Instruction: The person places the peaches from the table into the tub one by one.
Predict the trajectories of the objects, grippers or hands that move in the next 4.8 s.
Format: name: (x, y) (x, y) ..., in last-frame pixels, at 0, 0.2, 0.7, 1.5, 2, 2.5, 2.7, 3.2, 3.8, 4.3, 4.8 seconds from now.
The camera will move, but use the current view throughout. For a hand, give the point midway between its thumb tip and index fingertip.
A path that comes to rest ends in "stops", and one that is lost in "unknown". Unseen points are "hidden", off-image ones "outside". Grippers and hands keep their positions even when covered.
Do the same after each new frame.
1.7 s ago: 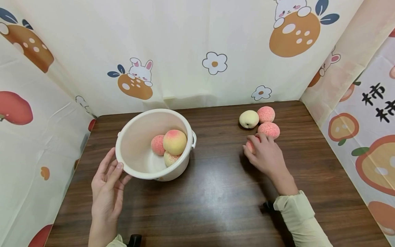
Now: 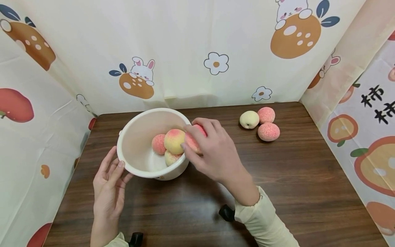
pink peach: (196, 139) (186, 140) (162, 146) (153, 154) (153, 157) (152, 160) stops
right hand: (185, 137) (174, 138) (150, 148) (145, 159) (150, 163) (147, 164) (146, 164) (146, 160) (152, 148) (166, 133) (186, 121)

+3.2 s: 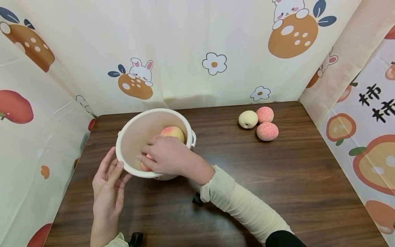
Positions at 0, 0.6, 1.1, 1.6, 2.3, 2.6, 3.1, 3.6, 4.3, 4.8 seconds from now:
right hand: (144, 160) (150, 149) (164, 133) (184, 122) (215, 108) (225, 108) (235, 113) (238, 118) (238, 119) (229, 118)

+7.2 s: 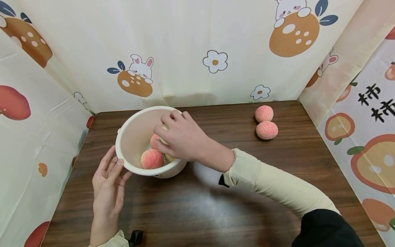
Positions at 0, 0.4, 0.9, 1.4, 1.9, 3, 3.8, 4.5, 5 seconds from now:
pale yellow peach: (167, 134) (164, 145) hidden hidden hidden (163, 161) stops
right hand: (159, 137) (154, 149) (152, 151) (153, 155) (160, 159) (175, 139) (205, 131) (223, 121) (239, 117)

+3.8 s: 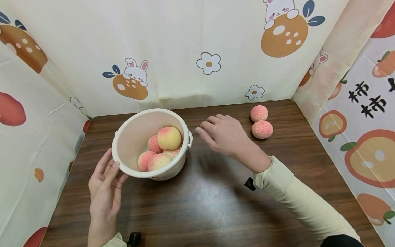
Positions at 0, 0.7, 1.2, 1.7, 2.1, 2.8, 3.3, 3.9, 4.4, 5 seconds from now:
speckled pink and yellow peach: (262, 129) (262, 129) (262, 129) hidden hidden (261, 127) (259, 130) (249, 132) (232, 124) (201, 109)
right hand: (199, 131) (218, 121) (233, 117) (247, 118) (251, 120) (253, 127) (252, 131) (242, 131) (223, 124) (191, 111)

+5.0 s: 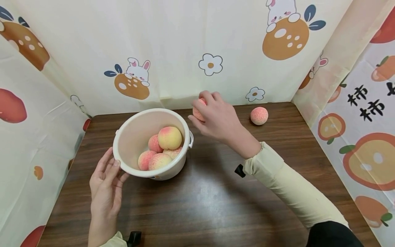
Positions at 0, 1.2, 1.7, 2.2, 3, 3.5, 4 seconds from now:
speckled pink and yellow peach: (202, 110) (149, 130) (143, 139) stops
right hand: (192, 112) (139, 131) (131, 140) (137, 139) (153, 121) (175, 107) (199, 102)

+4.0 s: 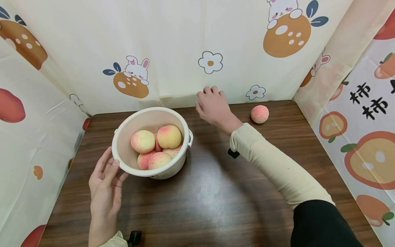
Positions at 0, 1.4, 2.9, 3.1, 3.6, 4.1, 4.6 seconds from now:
speckled pink peach: (259, 114) hidden (248, 111) (243, 111) (228, 113) (210, 116) (184, 121)
right hand: (199, 101) (249, 106) (242, 109) (237, 109) (220, 112) (202, 115) (176, 120)

